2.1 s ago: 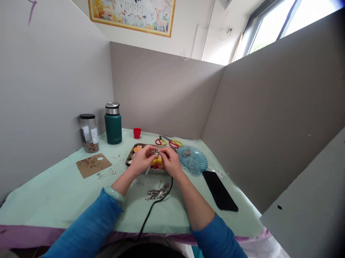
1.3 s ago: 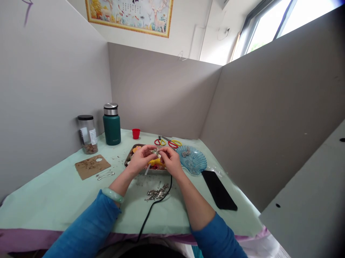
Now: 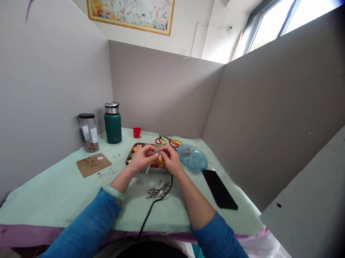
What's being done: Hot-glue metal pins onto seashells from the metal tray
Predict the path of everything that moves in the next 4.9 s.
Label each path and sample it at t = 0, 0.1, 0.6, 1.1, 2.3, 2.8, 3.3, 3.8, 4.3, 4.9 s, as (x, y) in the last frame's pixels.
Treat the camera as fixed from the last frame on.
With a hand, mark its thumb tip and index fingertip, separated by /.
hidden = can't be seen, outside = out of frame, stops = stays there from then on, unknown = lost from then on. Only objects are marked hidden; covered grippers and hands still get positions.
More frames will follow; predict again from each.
yellow hot glue gun: (158, 162) (158, 162) (158, 162) (158, 162) (158, 162) (156, 160) (164, 146) (171, 142) stops
small seashell with metal pin: (157, 153) (157, 153) (160, 152) (159, 152) (158, 153) (151, 147) (147, 145) (157, 152) (159, 153) (160, 154)
left hand: (160, 156)/(157, 152) (160, 156)/(157, 153) (160, 156)/(157, 153) (159, 156)/(156, 153) (158, 150)/(156, 152) (151, 144)/(148, 147) (145, 141)/(144, 144) (157, 149)/(154, 152) (158, 152)/(157, 153) (160, 153)/(158, 154)
right hand: (161, 152)/(160, 153) (160, 152)/(161, 153) (164, 148)/(162, 151) (164, 150)/(162, 153) (161, 151)/(160, 152) (157, 163)/(160, 158) (164, 149)/(164, 148) stops

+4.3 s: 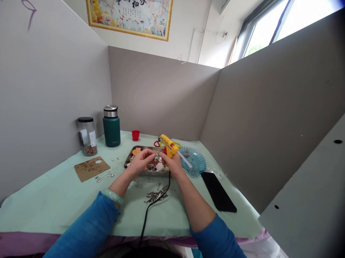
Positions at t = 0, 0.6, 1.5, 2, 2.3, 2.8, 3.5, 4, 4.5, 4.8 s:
yellow hot glue gun: (170, 145) (171, 145) (170, 147) (170, 146) (171, 146) (170, 146) (169, 147) (159, 153) stops
small seashell with metal pin: (157, 156) (159, 157) (157, 157) (158, 157) (158, 157) (158, 157) (150, 150) (143, 146) stops
left hand: (157, 155)/(156, 156) (158, 156)/(156, 157) (157, 153)/(154, 155) (157, 154)/(154, 156) (157, 155)/(155, 155) (157, 155)/(156, 156) (150, 149)/(148, 150) (142, 145)/(140, 145) stops
right hand: (160, 153)/(162, 149) (161, 152)/(164, 149) (162, 151)/(163, 149) (160, 153)/(162, 149) (161, 153)/(163, 149) (160, 153)/(163, 149) (162, 151)/(160, 152) (154, 159)/(153, 163) stops

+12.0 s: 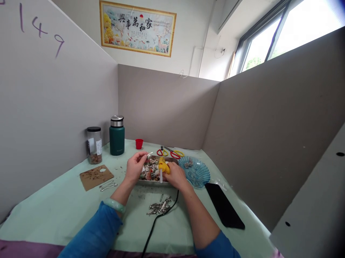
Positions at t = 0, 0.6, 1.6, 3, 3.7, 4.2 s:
small seashell with metal pin: (150, 154) (161, 163) stops
left hand: (148, 155)/(147, 154) (158, 164)/(158, 164) (159, 164)/(159, 163) (159, 166)/(158, 162) (160, 169)/(158, 164) (159, 168)/(156, 165)
right hand: (161, 172)/(166, 169) (164, 161)/(164, 165) (162, 165)/(162, 168) (164, 164)/(161, 162) (161, 166)/(161, 163) (161, 167)/(160, 163)

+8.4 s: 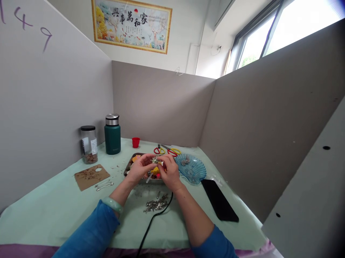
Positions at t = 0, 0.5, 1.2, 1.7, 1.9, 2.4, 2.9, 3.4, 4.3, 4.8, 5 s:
small seashell with metal pin: (155, 160) (156, 160) (156, 159) (156, 161) (155, 161) (158, 160) (188, 158) (191, 161) (196, 166) hidden hidden
left hand: (157, 165)/(155, 157) (156, 164)/(156, 156) (155, 163)/(153, 156) (157, 164)/(154, 160) (158, 164)/(153, 161) (156, 163)/(154, 162) (155, 159)/(152, 159) (153, 159)/(152, 159) (147, 155)/(148, 159) stops
right hand: (160, 164)/(157, 160) (160, 164)/(157, 160) (160, 164)/(159, 158) (159, 165)/(158, 160) (158, 166)/(157, 161) (160, 163)/(159, 160) (190, 158)/(190, 158) (195, 161)/(194, 160) (198, 157)/(197, 157) (194, 165)/(195, 161) (192, 160)/(192, 157)

